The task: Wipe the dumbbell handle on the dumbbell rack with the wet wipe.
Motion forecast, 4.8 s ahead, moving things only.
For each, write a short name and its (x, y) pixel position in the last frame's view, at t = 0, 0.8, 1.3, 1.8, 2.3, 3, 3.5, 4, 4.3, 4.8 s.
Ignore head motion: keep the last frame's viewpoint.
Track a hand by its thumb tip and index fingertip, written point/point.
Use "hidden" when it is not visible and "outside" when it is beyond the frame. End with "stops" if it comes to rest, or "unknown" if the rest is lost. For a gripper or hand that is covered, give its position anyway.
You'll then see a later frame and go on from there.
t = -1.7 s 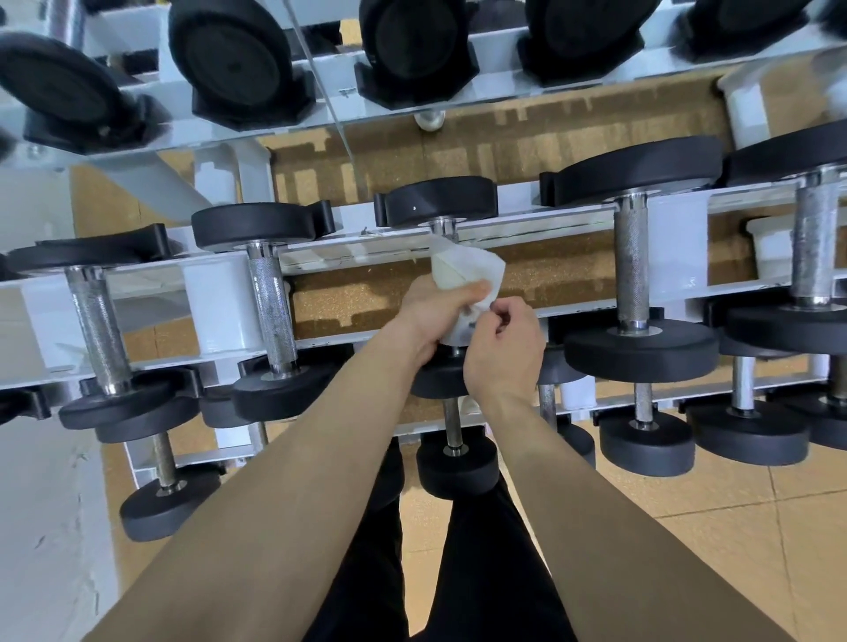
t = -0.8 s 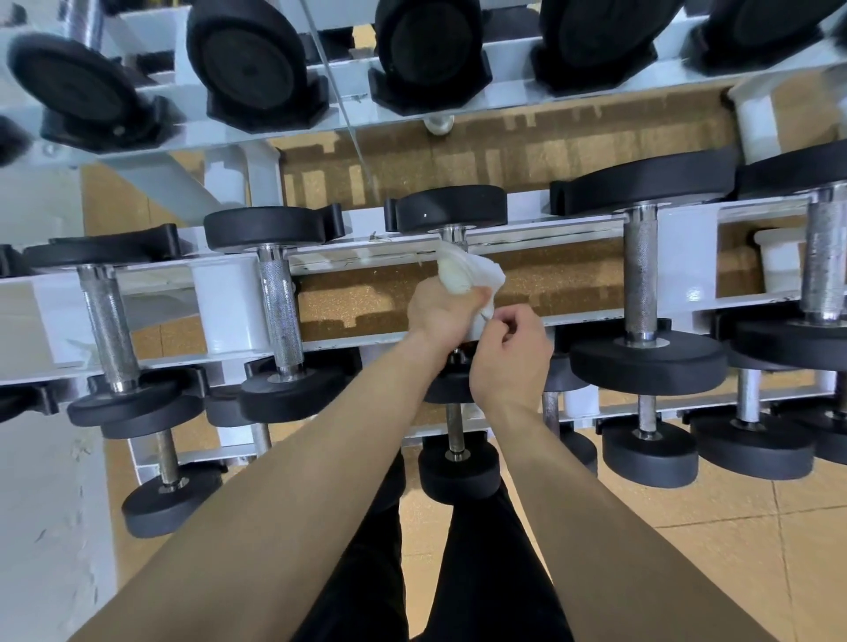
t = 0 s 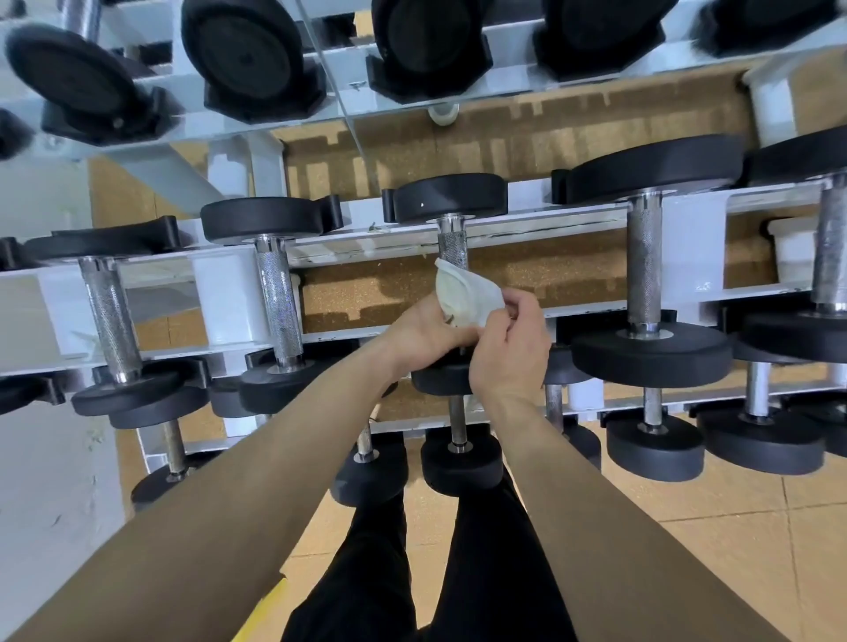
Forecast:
white wet wipe: (466, 294) (449, 312) (477, 335) (441, 300) (456, 298) (437, 271) (435, 267) (441, 262) (439, 279) (467, 296)
left hand: (492, 329)/(488, 309) (454, 332)/(458, 327) (463, 358)/(477, 325) (397, 304)/(394, 290) (399, 268)/(372, 260) (401, 285)/(392, 274) (407, 285)/(389, 263) (405, 285)/(392, 266) (404, 286)/(396, 270) (426, 322)/(409, 305)
right hand: (503, 312)/(499, 295) (503, 305)/(504, 285) (498, 289)/(469, 314) (495, 269)/(490, 257) (527, 282)/(547, 254) (411, 243)/(411, 253) (412, 260)/(427, 259) (418, 282)/(438, 280) (417, 277)/(417, 281) (493, 292)/(486, 319)

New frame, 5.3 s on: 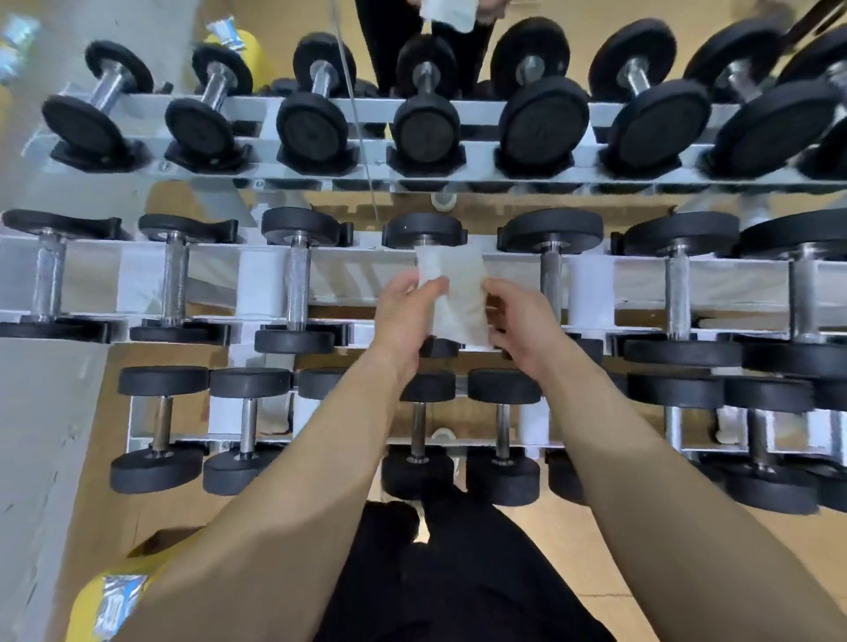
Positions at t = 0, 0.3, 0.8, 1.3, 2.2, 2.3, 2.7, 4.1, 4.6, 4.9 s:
white wet wipe: (454, 293) (480, 314) (549, 318) (578, 303) (563, 283) (564, 283) (561, 285) (552, 288) stops
left hand: (442, 280)/(441, 275) (492, 302)/(480, 291) (561, 319)/(542, 322) (561, 274)/(563, 278) (579, 258)/(554, 272) (581, 259)/(568, 273) (580, 260)/(576, 279) (571, 269)/(568, 273) (580, 265)/(565, 275) (579, 273)/(572, 274)
right hand: (484, 282)/(469, 284) (518, 300)/(501, 295) (577, 314)/(562, 308) (612, 297)/(611, 290) (603, 293)/(599, 286) (602, 296)/(598, 287) (593, 277)/(586, 279) (589, 302)/(586, 294) stops

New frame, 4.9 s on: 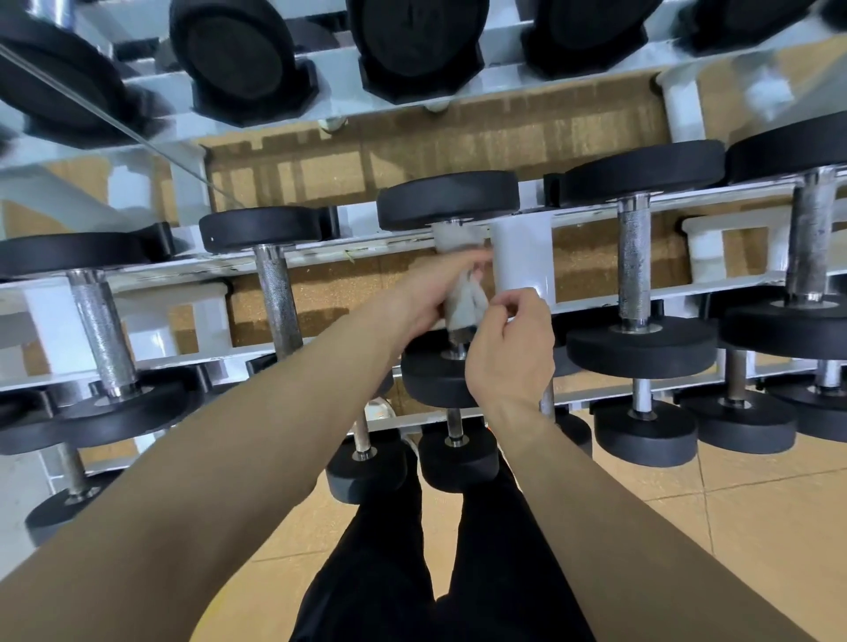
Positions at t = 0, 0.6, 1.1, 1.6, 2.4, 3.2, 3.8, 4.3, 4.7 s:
white wet wipe: (462, 281) (461, 272) (463, 284) (405, 310) (453, 291) (435, 301) (449, 311) (454, 309) (458, 297)
left hand: (495, 259)/(484, 263) (494, 276)/(487, 277) (483, 327)/(484, 322) (418, 331)/(416, 319) (395, 306)/(391, 302) (388, 332)/(386, 323) (373, 334)/(377, 325) (384, 304)/(393, 298) (381, 302)/(395, 299)
right hand: (503, 306)/(494, 302) (505, 303)/(493, 305) (507, 307)/(499, 302) (497, 302)/(485, 283) (500, 265)/(490, 248) (417, 294)/(435, 287) (412, 289)/(428, 292) (415, 292)/(441, 301) (416, 271)/(444, 277)

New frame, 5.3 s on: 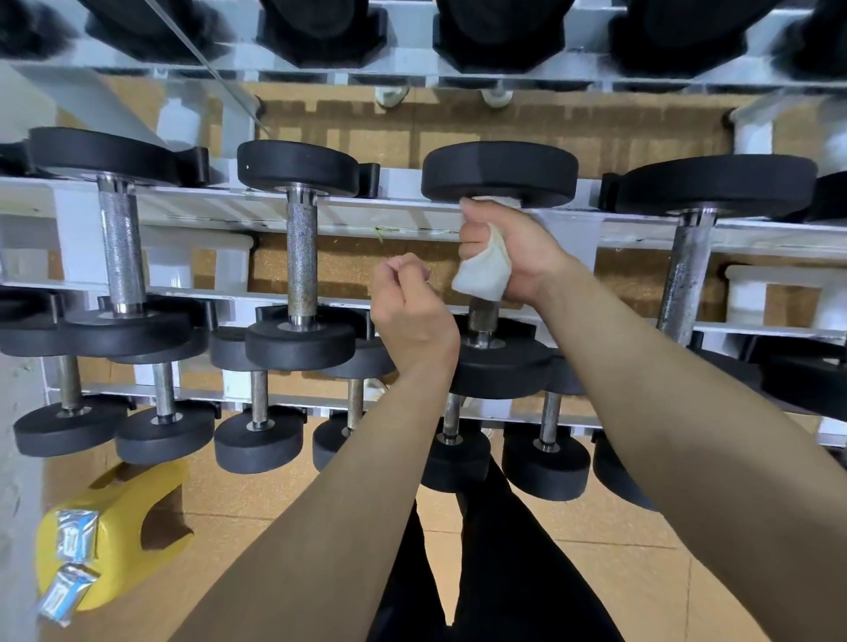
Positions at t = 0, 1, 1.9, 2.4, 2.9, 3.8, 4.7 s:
white wet wipe: (486, 266) (485, 282) (483, 288) (595, 291) (675, 355) (772, 381) (711, 279)
left hand: (406, 267)/(425, 270) (408, 263)/(429, 271) (408, 260)/(429, 269) (556, 270)/(545, 273) (645, 320)/(620, 301) (724, 316)/(694, 309) (656, 251)/(647, 255)
right hand: (456, 209)/(480, 221) (446, 306)/(453, 304) (445, 336)/(463, 310) (607, 250)/(604, 250) (727, 366)/(689, 323) outside/(819, 352) (768, 296)/(758, 278)

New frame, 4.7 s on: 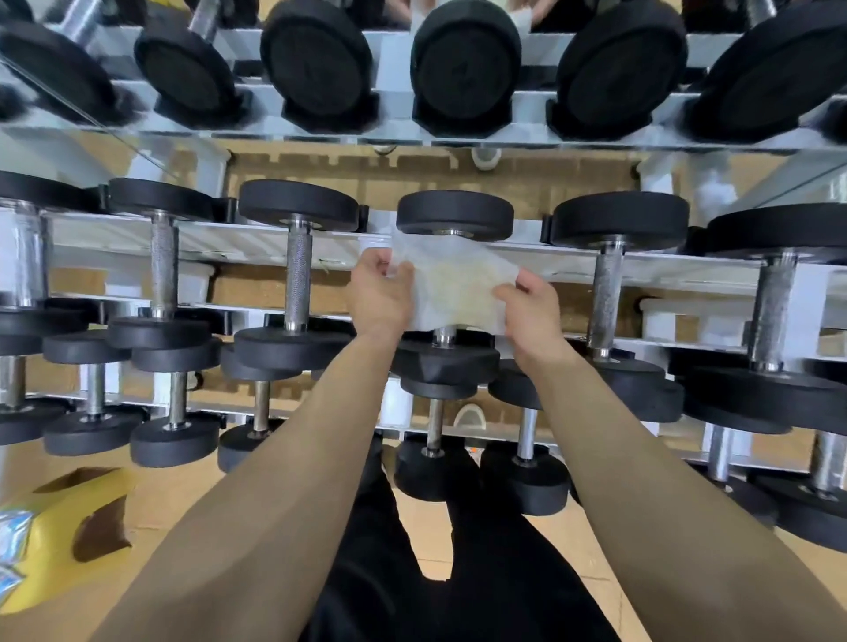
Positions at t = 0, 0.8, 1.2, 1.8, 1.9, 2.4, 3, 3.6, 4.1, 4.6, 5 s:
white wet wipe: (451, 282) (432, 272) (438, 310) (441, 271) (441, 269) (431, 309) (456, 282) (482, 254) (474, 270) (472, 295) (466, 273)
left hand: (407, 260)/(402, 263) (397, 294)/(407, 292) (394, 293)/(405, 294) (394, 295)/(406, 294) (393, 293)/(406, 294) (388, 290)/(403, 294) (377, 288)/(392, 296) (384, 285)/(401, 296) (386, 286)/(404, 296) (390, 282)/(404, 295) (392, 281)/(408, 295)
right hand: (499, 296)/(485, 282) (459, 293)/(446, 282) (472, 329)/(452, 322) (462, 278)/(448, 270) (481, 285)/(461, 271) (453, 318)/(445, 313) (437, 319)/(432, 322) (480, 262)/(476, 252) (468, 286)/(462, 284) (470, 299)/(457, 302) (459, 277)/(445, 259)

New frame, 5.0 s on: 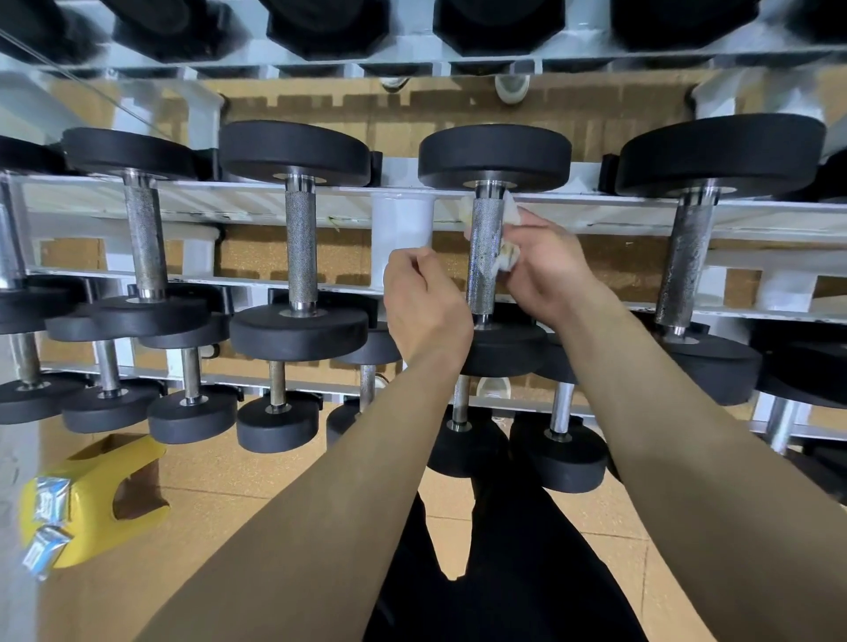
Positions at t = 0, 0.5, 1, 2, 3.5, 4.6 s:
white wet wipe: (504, 236) (505, 242) (509, 299) (512, 299) (460, 241) (461, 301)
left hand: (415, 250)/(434, 267) (414, 252)/(432, 264) (418, 250)/(434, 267) (417, 251)/(435, 270) (448, 257)/(444, 274) (447, 288)/(460, 296)
right hand: (495, 241)/(478, 218) (500, 255)/(477, 230) (509, 304)/(504, 317) (521, 295)/(499, 289) (524, 281)/(500, 284) (530, 283)/(505, 290)

